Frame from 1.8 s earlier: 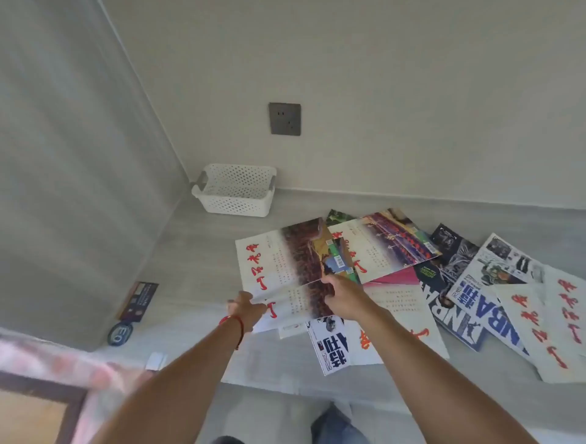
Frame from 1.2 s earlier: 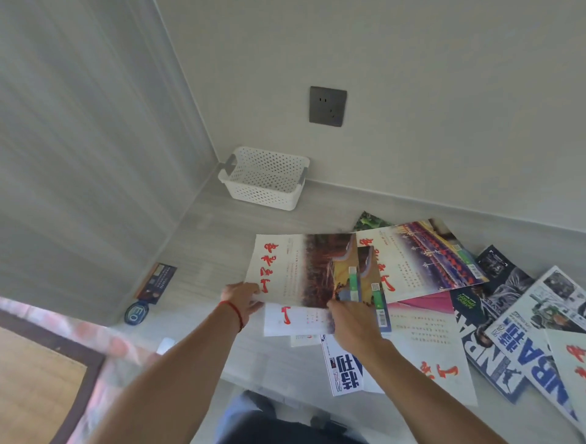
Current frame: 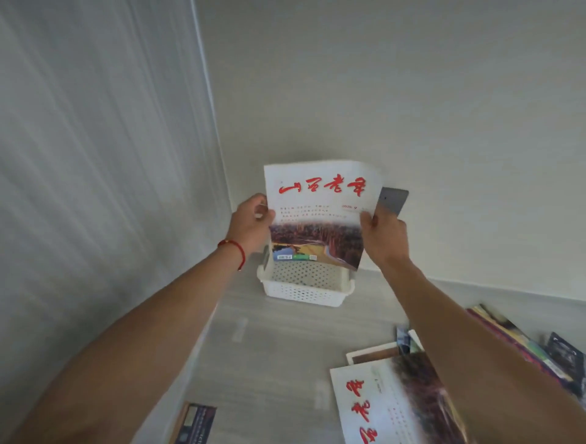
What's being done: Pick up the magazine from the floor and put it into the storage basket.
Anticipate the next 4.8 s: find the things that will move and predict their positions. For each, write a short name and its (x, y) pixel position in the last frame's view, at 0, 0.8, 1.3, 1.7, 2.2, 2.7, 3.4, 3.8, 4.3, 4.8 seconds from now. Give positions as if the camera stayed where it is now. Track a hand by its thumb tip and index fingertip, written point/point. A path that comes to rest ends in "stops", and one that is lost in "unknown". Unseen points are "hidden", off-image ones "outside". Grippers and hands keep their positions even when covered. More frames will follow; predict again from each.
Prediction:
white magazine with autumn forest cover: (318, 218) (313, 231) (314, 228) (316, 225) (316, 225) (316, 225) (316, 225) (316, 225) (316, 225) hidden
white magazine with autumn forest cover: (396, 403) (396, 403) (396, 403) (404, 428) (397, 421) (403, 435) (353, 295) (316, 217) (311, 232) (311, 228)
left hand: (272, 211)/(274, 209) (274, 219)/(277, 228) (281, 246)/(277, 234) (354, 385)/(353, 367) (368, 412)/(343, 383) (350, 401)/(354, 394) (311, 306)/(305, 293) (275, 211)/(274, 210) (275, 224)/(276, 225) (280, 250)/(284, 218)
right hand: (367, 212)/(367, 214) (356, 235)/(349, 237) (359, 263)/(358, 245) (403, 383)/(403, 362) (418, 407)/(417, 357) (395, 383)/(382, 365) (395, 277)/(390, 273) (363, 225)/(359, 224) (353, 237)/(351, 244) (354, 250)/(349, 231)

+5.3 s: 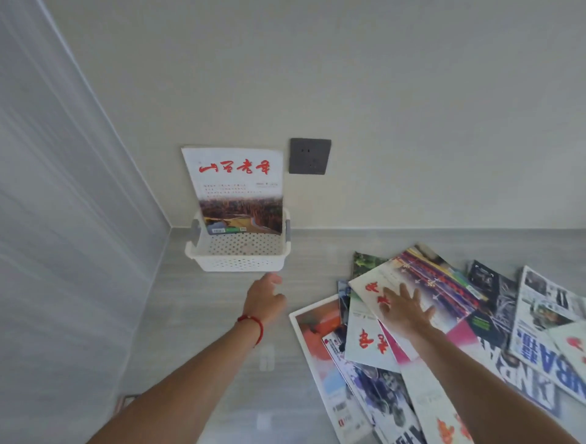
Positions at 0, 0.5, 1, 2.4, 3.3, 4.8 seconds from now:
white magazine with purple wind turbine cover: (419, 295) (357, 335) (347, 372) (234, 194) (237, 193) (239, 198)
white magazine with pink cover: (423, 371) (423, 371) (423, 371) (423, 371) (423, 371) (353, 364)
left hand: (277, 298)/(281, 282) (319, 364)/(295, 344) (295, 379)/(272, 342) (193, 196)/(200, 194) (218, 236)/(220, 222) (316, 338)/(317, 329)
right hand: (383, 302)/(384, 286) (338, 347)/(318, 328) (346, 325)/(358, 308) (282, 191)/(278, 198) (297, 247)/(308, 219) (375, 364)/(383, 331)

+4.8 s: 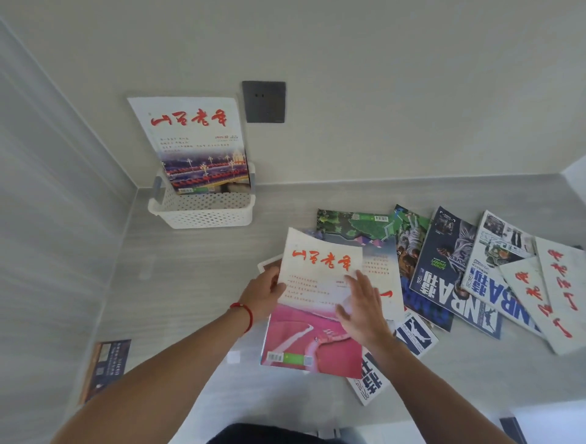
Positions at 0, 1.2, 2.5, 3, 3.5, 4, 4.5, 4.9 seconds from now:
white magazine with pink cover: (316, 304) (195, 144) (197, 149) (197, 149) (197, 149) (197, 149) (197, 149) hidden
white magazine with green landscape cover: (366, 247) hidden (324, 271) (287, 329) (268, 284) (199, 140) (200, 155) (204, 152)
left hand: (281, 283)/(284, 276) (146, 148)/(157, 154) (273, 273)/(283, 269) (290, 312)/(262, 279) (235, 271)/(235, 261) (132, 138)/(139, 135) (150, 158)/(154, 159) (164, 171)/(165, 159)
right hand: (337, 304)/(347, 275) (247, 145)/(244, 154) (322, 310)/(328, 263) (323, 303)/(315, 273) (303, 284)/(323, 254) (250, 148)/(250, 150) (245, 149)/(242, 161) (233, 167)/(241, 144)

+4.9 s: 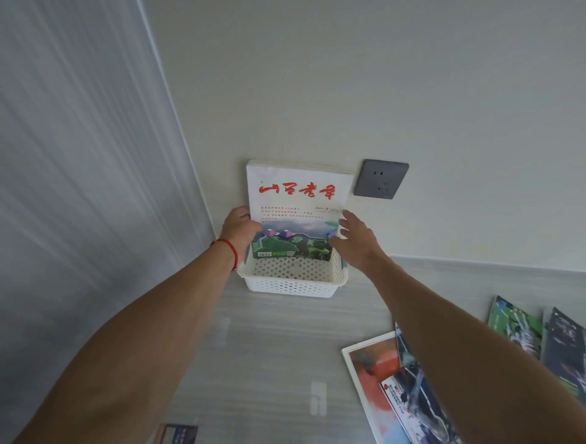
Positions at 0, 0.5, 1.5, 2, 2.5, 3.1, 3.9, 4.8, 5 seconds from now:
white magazine with autumn forest cover: outside outside outside outside outside (476, 362) (293, 213) (296, 219) (292, 219)
left hand: (260, 233)/(260, 220) (353, 293)/(357, 277) outside outside outside (415, 334)/(416, 325) (241, 214)/(247, 218) (261, 249)/(264, 238) (342, 296)/(352, 283)
right hand: (332, 238)/(340, 213) (429, 334)/(424, 305) outside outside outside (532, 369)/(522, 363) (352, 204)/(361, 227) (363, 264)/(357, 243) (434, 308)/(418, 293)

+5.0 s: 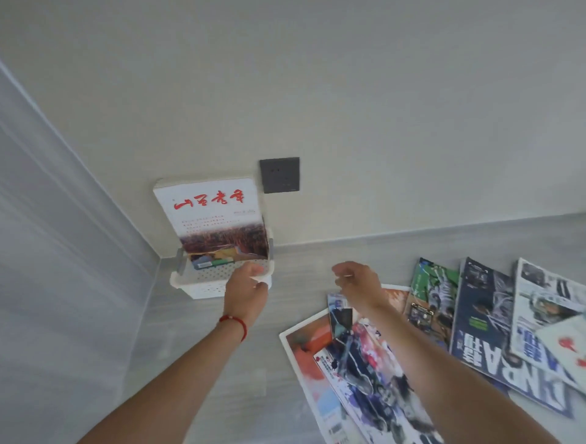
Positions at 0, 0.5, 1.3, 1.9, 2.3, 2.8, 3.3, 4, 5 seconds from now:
white magazine with green landscape cover: (568, 348) (577, 356) (427, 361) (410, 364) (312, 298) (213, 209) (223, 230) stops
white NBA magazine with several players: (545, 307) (545, 307) (545, 307) (545, 307) (545, 307) (545, 307) (545, 307) (545, 307) (522, 320)
left hand: (258, 286)/(266, 273) (473, 371)/(474, 357) (474, 399)/(438, 360) (410, 361)/(418, 349) (265, 302)/(265, 292) (138, 225)/(137, 224) (162, 236)/(162, 238) (231, 296)/(236, 266) (464, 376)/(477, 347)
right hand: (344, 279)/(332, 269) outside (516, 357)/(520, 326) (480, 362)/(482, 358) (364, 304)/(359, 305) (252, 203)/(253, 217) (256, 221)/(252, 233) (315, 285)/(305, 273) (496, 376)/(490, 347)

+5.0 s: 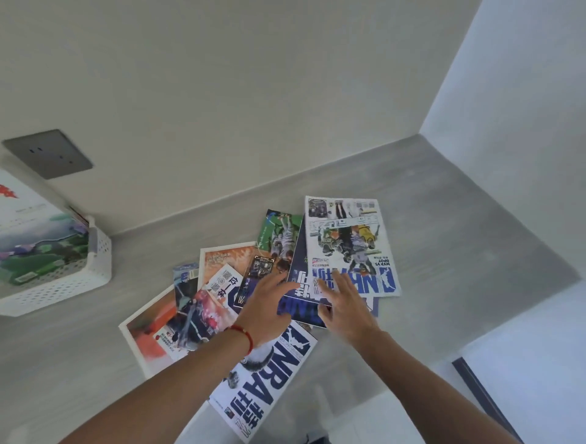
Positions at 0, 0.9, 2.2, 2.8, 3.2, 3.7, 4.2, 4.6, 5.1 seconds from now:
white NBA magazine with several players: (348, 245) (311, 310) outside outside outside stops
dark blue NBA magazine with Wolves player: (300, 270) (300, 270) (300, 270) (300, 270) (300, 270) (330, 257) (259, 326) (262, 330) (162, 339)
left hand: (283, 312)/(298, 282) (280, 297)/(280, 290) outside outside (66, 281)/(75, 261) (218, 294)/(228, 274) (242, 311)/(237, 274) (221, 321)/(221, 310) (123, 342)/(123, 327)
right hand: (320, 301)/(320, 277) (339, 314)/(341, 278) (22, 210)/(32, 224) (59, 245)/(65, 219) (194, 257)/(188, 250) (290, 280)/(310, 256) (279, 328)/(288, 316) (294, 316)/(305, 280) (230, 304)/(225, 301)

